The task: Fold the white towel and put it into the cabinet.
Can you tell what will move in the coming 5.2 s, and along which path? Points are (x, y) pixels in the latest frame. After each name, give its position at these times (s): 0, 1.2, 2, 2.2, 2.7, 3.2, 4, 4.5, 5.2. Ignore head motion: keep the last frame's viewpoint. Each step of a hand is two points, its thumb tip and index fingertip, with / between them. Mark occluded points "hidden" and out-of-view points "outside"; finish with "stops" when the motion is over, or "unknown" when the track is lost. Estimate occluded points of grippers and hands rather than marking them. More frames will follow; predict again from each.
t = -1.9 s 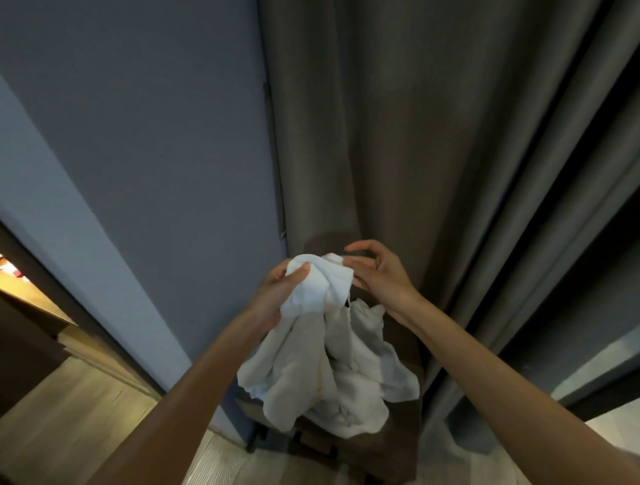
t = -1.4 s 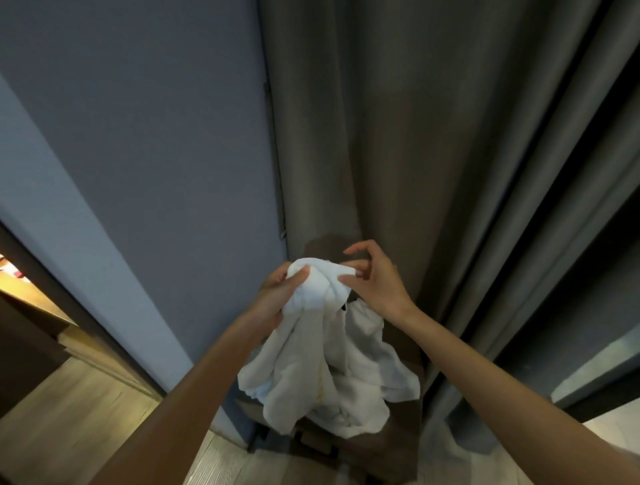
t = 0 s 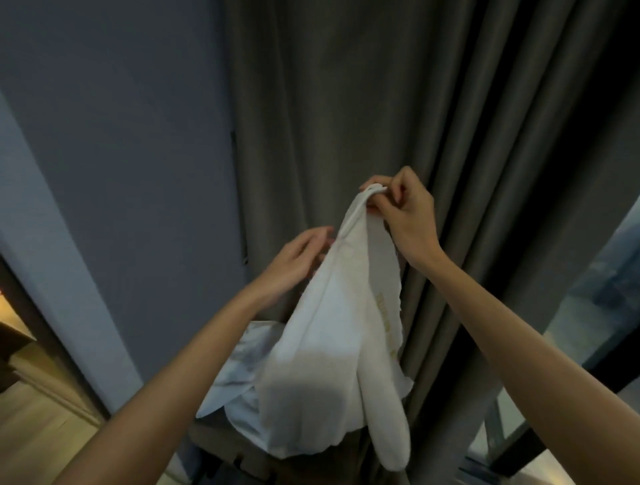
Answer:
white towel with gold embroidery: (340, 335) (290, 349) (293, 339) (298, 342) (310, 347) (314, 349) (311, 349) (311, 341) (294, 320)
left hand: (330, 238)/(336, 234) (255, 291)/(258, 272) (289, 311)/(277, 309) (276, 315)/(261, 320) (316, 315)/(324, 304) (333, 300)/(323, 274) (317, 286)/(305, 277) (302, 287)/(293, 291) (247, 224)/(248, 228)
right hand: (379, 196)/(398, 198) (334, 214)/(340, 221) (326, 206)/(331, 218) (343, 210)/(351, 219) (346, 205)/(360, 213) (365, 216)/(376, 224) (360, 215)/(369, 220) (366, 212)/(378, 217) (390, 217)/(406, 231)

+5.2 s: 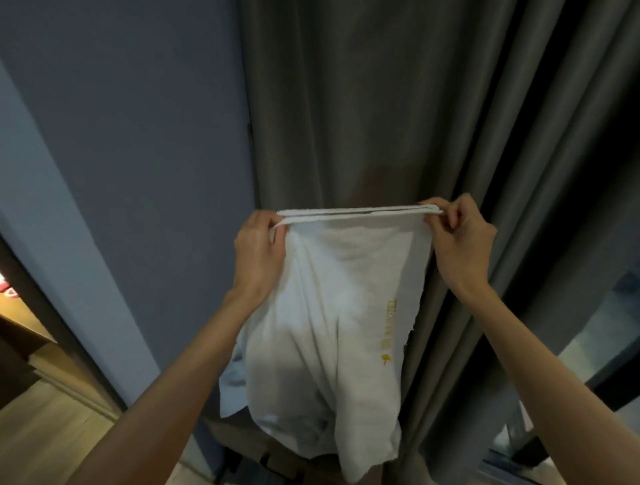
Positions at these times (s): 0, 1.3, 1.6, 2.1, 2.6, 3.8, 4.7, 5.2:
white towel with gold embroidery: (335, 325) (366, 350) (365, 350) (357, 341) (349, 343) (355, 352) (356, 307) (321, 310)
left hand: (278, 224)/(279, 228) (347, 266)/(342, 250) (352, 266)/(324, 228) (301, 264)/(304, 264) (294, 286)/(289, 263) (330, 271)/(321, 267) (288, 196)/(284, 206) (332, 170)/(337, 175)
right hand: (436, 213)/(457, 228) (400, 225)/(391, 215) (389, 210)/(379, 204) (396, 204)/(387, 200) (396, 210)/(389, 207) (371, 215)/(364, 204) (403, 186)/(394, 175) (354, 206)/(357, 184)

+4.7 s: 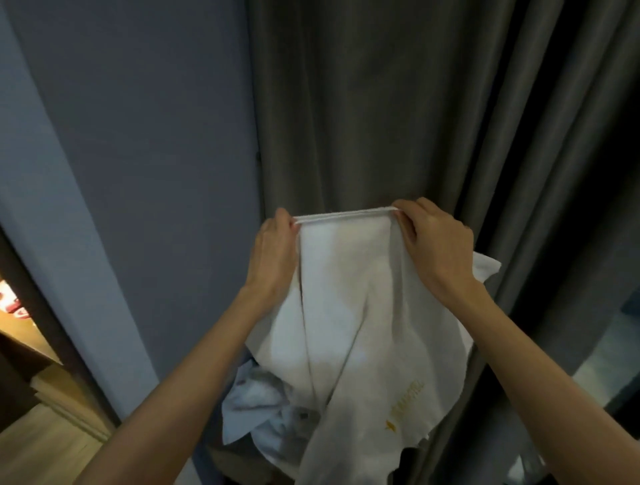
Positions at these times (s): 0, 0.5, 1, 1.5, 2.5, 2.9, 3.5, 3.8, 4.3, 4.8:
white towel with gold embroidery: (360, 330) (327, 333) (349, 362) (347, 365) (337, 372) (332, 372) (329, 387) (314, 388) (327, 390) (323, 394)
left hand: (295, 222)/(291, 232) (337, 201)/(341, 204) (349, 233)/(347, 239) (269, 306)/(285, 293) (347, 265)/(336, 237) (323, 255)/(331, 254) (305, 257)/(305, 263) (293, 265)/(302, 271) (329, 262)/(328, 256) (321, 265)/(330, 254)
right hand: (403, 214)/(395, 203) (357, 233)/(360, 212) (372, 248)/(373, 252) (404, 238)/(397, 237) (354, 251)/(351, 245) (348, 289)/(364, 280) (359, 291)/(370, 291) (346, 342)/(354, 340) (344, 329)/(336, 327) (320, 336)/(346, 315)

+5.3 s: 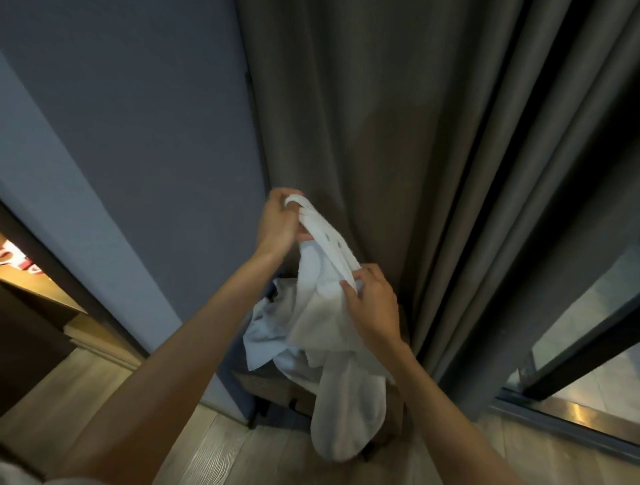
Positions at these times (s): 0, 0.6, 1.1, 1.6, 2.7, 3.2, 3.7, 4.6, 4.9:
white towel with gold embroidery: (332, 320) (330, 339) (324, 336) (325, 333) (324, 266) (333, 216) (292, 262) (258, 404) (287, 388)
left hand: (290, 206)/(300, 197) (291, 254)/(312, 250) (286, 244)/(311, 239) (275, 231)/(288, 225) (210, 153)/(231, 148) outside (46, 14)/(68, 20) (106, 304)/(163, 219) (184, 259)/(213, 217)
right hand: (345, 280)/(348, 279) (349, 298)/(344, 296) (346, 326)/(347, 300) (358, 340)/(365, 335) (394, 201)/(397, 178) (426, 22)/(423, 3) (417, 25)/(412, 19) (393, 175)/(404, 159) (403, 210)/(409, 199)

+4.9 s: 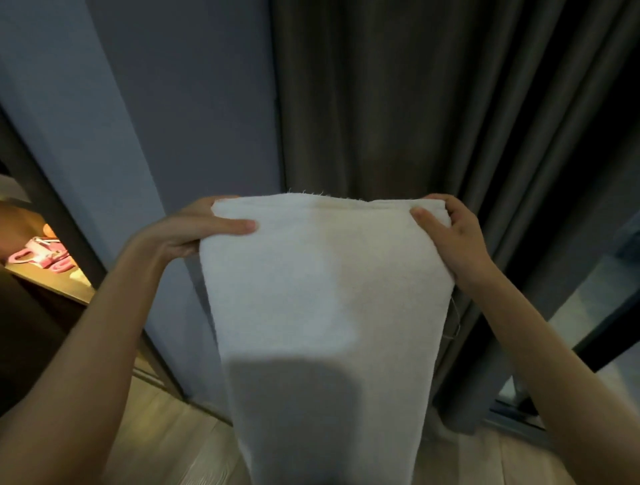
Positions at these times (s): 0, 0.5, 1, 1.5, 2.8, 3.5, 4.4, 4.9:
white towel with gold embroidery: (328, 335) (343, 295) (341, 297) (329, 327) (323, 371) (307, 405) (301, 414) (303, 411)
left hand: (257, 231)/(266, 208) (308, 233)/(282, 235) (307, 237)/(307, 237) (314, 299)/(316, 296) (289, 413)/(282, 400) (260, 398)/(258, 390) outside/(331, 454) (273, 403)/(276, 402)
right hand: (416, 207)/(420, 199) (394, 240)/(400, 237) (390, 248)/(388, 247) (352, 320)/(347, 311) (355, 425)/(382, 421) (359, 426)/(380, 418) (345, 467)/(358, 455) (365, 459)/(372, 448)

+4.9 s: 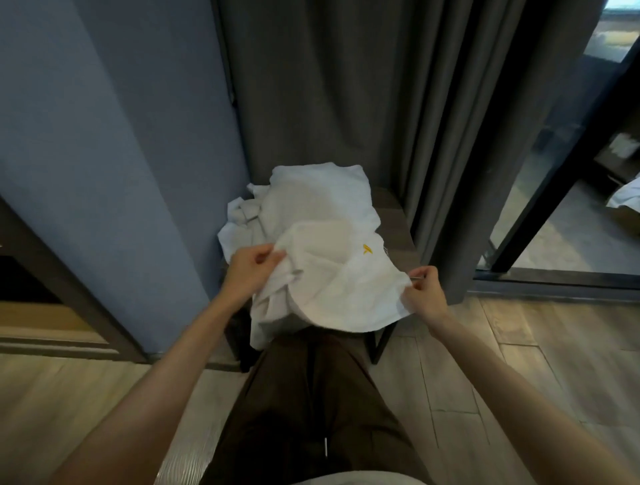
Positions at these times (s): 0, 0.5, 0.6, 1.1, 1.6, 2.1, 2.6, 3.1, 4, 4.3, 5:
white towel with gold embroidery: (322, 255) (304, 260) (300, 254) (299, 240) (294, 253) (319, 254) (320, 250) (325, 201) (313, 114) (309, 85) outside
left hand: (283, 250)/(287, 251) (219, 189)/(225, 188) (223, 177)/(226, 172) (246, 181)/(255, 174) (265, 216)/(274, 214) (295, 266)/(297, 257) (298, 185)/(298, 178) (323, 152)/(322, 167) (284, 48)/(274, 63) outside outside
right hand: (406, 290)/(411, 277) (411, 297)/(395, 298) (405, 292)/(386, 293) (289, 256)/(280, 252) (352, 223)/(340, 233) (374, 301)/(385, 290) (358, 208)/(364, 205) (348, 165)/(359, 168) (317, 100)/(308, 71) (316, 92)/(312, 94) outside

